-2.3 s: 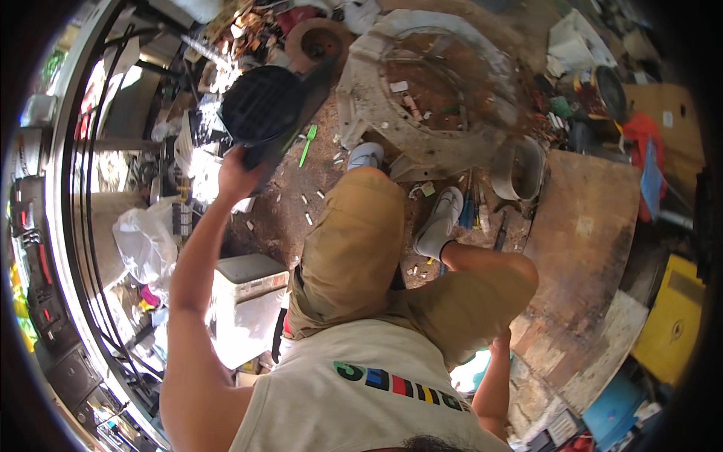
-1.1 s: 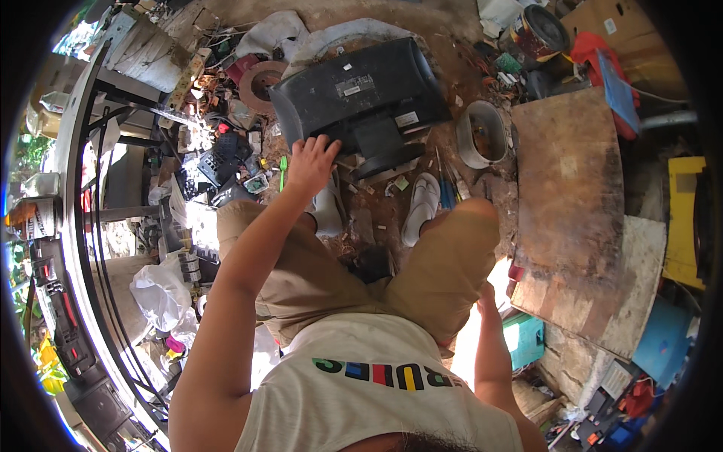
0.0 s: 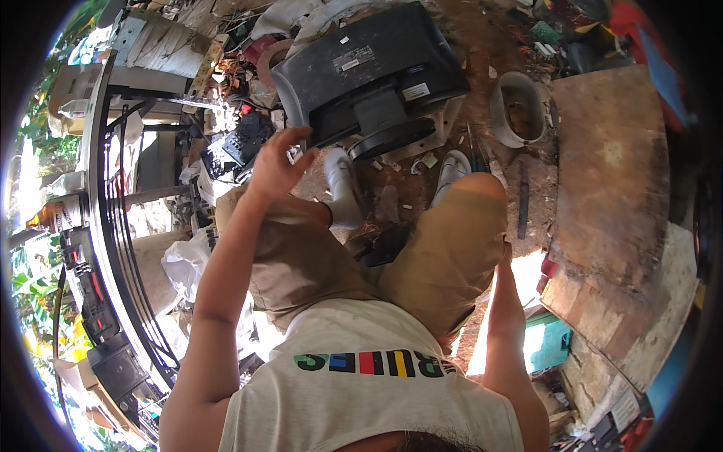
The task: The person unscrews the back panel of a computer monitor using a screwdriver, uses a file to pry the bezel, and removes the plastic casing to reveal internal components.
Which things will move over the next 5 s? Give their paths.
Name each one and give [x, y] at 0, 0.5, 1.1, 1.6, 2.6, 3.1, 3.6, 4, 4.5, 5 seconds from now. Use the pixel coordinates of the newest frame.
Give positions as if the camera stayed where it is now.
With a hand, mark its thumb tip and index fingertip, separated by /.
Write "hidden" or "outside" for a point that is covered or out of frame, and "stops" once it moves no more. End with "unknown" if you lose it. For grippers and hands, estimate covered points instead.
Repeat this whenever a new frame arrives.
black computer monitor: [367, 70] [367, 70] [368, 76] [369, 77] [369, 77] [369, 77] [367, 75] [362, 77] [347, 82] [347, 82]
black monitor stand with round base: [387, 127] [387, 127] [390, 130] [385, 131] [385, 131] [385, 131] [402, 131] [388, 128] [383, 134] [383, 134]
orange-handled screwdriver: hidden hidden hidden [493, 212] [489, 220] [507, 213] [414, 78] [410, 69] [400, 72] [404, 73]
left hand: [313, 152]/[307, 130] [268, 119]/[268, 109] [301, 119]/[296, 105] [358, 153]/[353, 115] [373, 155]/[377, 125] [378, 161]/[384, 117] [321, 112]/[283, 75] [326, 117]/[293, 78] [364, 109]/[363, 77] [380, 91]/[389, 76]
right hand: [490, 237]/[501, 243] [504, 263]/[514, 267] [503, 254]/[517, 256] [488, 243]/[503, 246] [469, 225]/[479, 219] [512, 213]/[518, 214] [421, 75]/[421, 64] [400, 57]/[415, 57] [386, 70]/[403, 77] [395, 70]/[410, 73]

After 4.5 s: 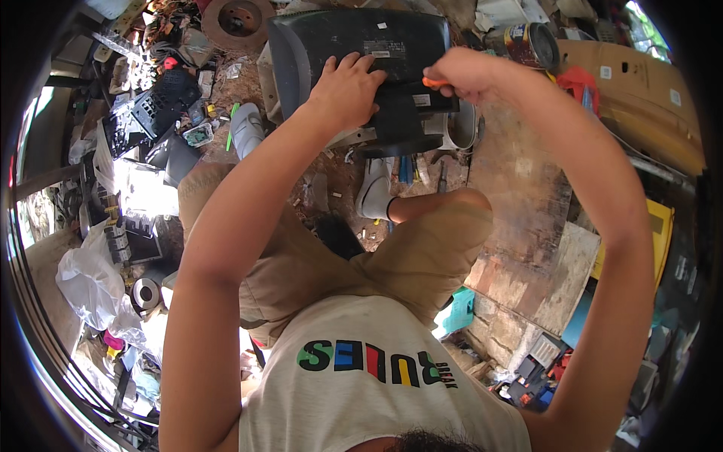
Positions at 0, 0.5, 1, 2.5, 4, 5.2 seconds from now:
left hand: [371, 101]/[384, 69] [390, 87]/[402, 75] [393, 85]/[403, 70] [391, 105]/[355, 108] [403, 136]/[380, 137] [398, 129]/[381, 137]
right hand: [426, 78]/[441, 93] [431, 80]/[437, 87] [420, 82]/[428, 84] [425, 73]/[436, 64] [436, 66]/[426, 45] [431, 71]/[425, 56]

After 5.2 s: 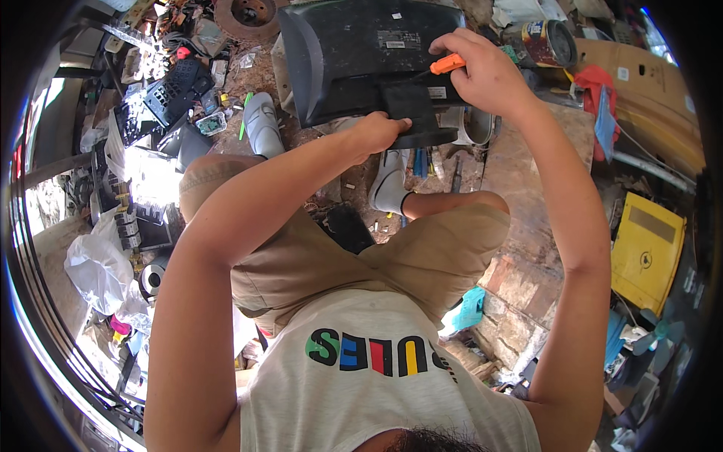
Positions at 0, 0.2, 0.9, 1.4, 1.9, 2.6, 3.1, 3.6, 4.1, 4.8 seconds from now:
black monitor stand with round base: [415, 124] [413, 124] [415, 124] [413, 124] [415, 124] [415, 122] [403, 129] [394, 132] [385, 138] [400, 102]
orange-handled screwdriver: [436, 68] [435, 65] [439, 63] [439, 67] [441, 70] [500, 127] [459, 131] [473, 133] [433, 107] [528, 100]
left hand: [411, 121]/[394, 128] [413, 120]/[394, 128] [411, 121]/[394, 128] [410, 121]/[394, 128] [410, 121]/[393, 128] [409, 119]/[398, 126] [385, 86]/[376, 50] [362, 103]/[368, 27] [378, 103]/[367, 25] [406, 116]/[422, 77]
right hand: [444, 62]/[438, 47] [446, 65]/[436, 41] [451, 61]/[447, 46] [449, 67]/[450, 56] [454, 66]/[449, 55] [498, 134]/[493, 129] [439, 132]/[447, 134] [442, 142]/[452, 134] [398, 115]/[427, 111] [463, 100]/[496, 103]

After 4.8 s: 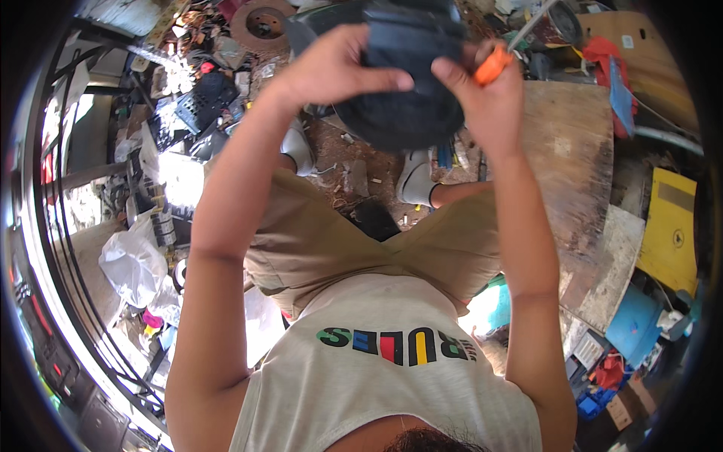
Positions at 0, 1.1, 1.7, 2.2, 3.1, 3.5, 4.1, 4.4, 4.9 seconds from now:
black computer monitor: [339, 28] [393, 50] outside [428, 39] [399, 39] [407, 39] [417, 25] [400, 11] [433, 51]
black monitor stand with round base: [404, 85] [180, 112] stops
orange-handled screwdriver: [505, 53] [487, 79] [517, 80] [508, 118] [497, 90] [500, 91] [494, 95] [431, 110] [403, 151]
left hand: [397, 86]/[410, 54] [295, 24]/[293, 45] outside outside outside outside outside unknown
right hand: [443, 63]/[479, 63] [482, 74]/[476, 80] [506, 72]/[502, 65] [509, 100]/[504, 96] [489, 87]/[473, 93] [494, 85]/[475, 94] [489, 86]/[468, 90] [447, 96]/[423, 94] [413, 128]/[396, 123]

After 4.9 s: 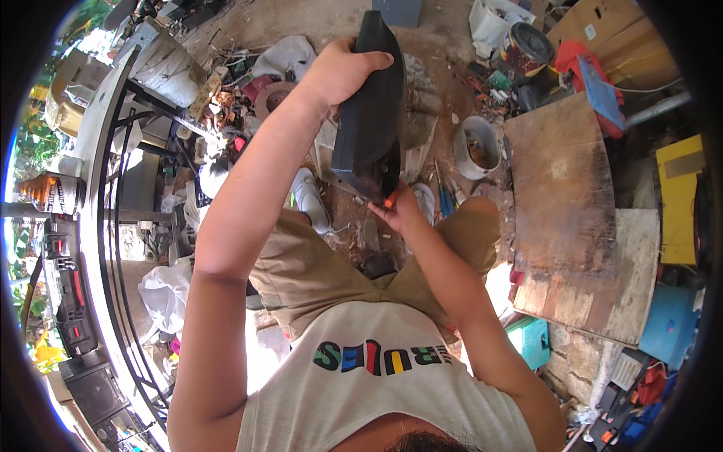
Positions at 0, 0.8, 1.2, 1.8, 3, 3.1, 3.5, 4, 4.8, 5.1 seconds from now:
black computer monitor: [371, 111] [356, 90] [359, 97] [334, 98] [364, 108] [359, 112] [374, 98] [384, 91] [402, 87] [423, 98]
orange-handled screwdriver: [391, 200] [362, 188] [517, 208] hidden hidden hidden hidden hidden hidden hidden
long metal file with green grip: hidden hidden [467, 254] hidden [432, 83] [415, 91] [427, 54] outside [373, 45] [467, 37]
left hand: [392, 59]/[382, 56] [320, 68]/[310, 40] [279, 64]/[270, 50] [270, 102]/[243, 72] [365, 76]/[360, 67] [367, 81]/[356, 70] [370, 84]/[356, 70] [371, 88]/[360, 75] [373, 117]/[357, 104] [380, 135]/[363, 127]
right hand: [396, 179]/[382, 178] [376, 169]/[362, 166] [508, 207]/[503, 212] [430, 285]/[441, 280] [463, 108]/[454, 91] [449, 108]/[441, 96] [486, 65]/[473, 67] [462, 24]/[455, 38] [427, 38]/[431, 53] [525, 71]/[502, 76]

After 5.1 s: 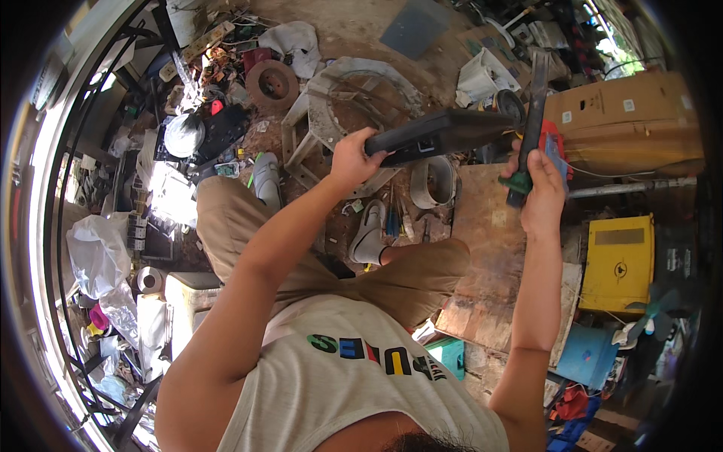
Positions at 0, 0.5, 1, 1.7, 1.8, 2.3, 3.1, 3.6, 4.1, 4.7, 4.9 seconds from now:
black computer monitor: [441, 133] [381, 144] [385, 148] [384, 146] [386, 147] [390, 142] [396, 141] [406, 137] [408, 139] [438, 131] [448, 105]
long metal file with green grip: [532, 127] [459, 170] [584, 211] [440, 176] [436, 168] [494, 129] [443, 126] [390, 125] [404, 142] [504, 221] [515, 222]
left hand: [394, 149]/[378, 136] [386, 147]/[382, 131] [387, 148]/[383, 133] [335, 128]/[321, 108] [339, 129]/[324, 111] [358, 130]/[334, 96] [366, 127]/[341, 108] [369, 128]/[337, 102] [371, 128]/[339, 103] [426, 99]/[399, 51] [461, 85]/[462, 31]
right hand: [540, 152]/[521, 147] [453, 194]/[441, 196] [520, 187]/[511, 179] [426, 198]/[419, 197] [422, 192]/[416, 191] [493, 146]/[478, 149] [428, 140]/[422, 146] [402, 143]/[399, 144] [405, 168]/[401, 159] [482, 234]/[474, 230] [491, 234]/[484, 227]

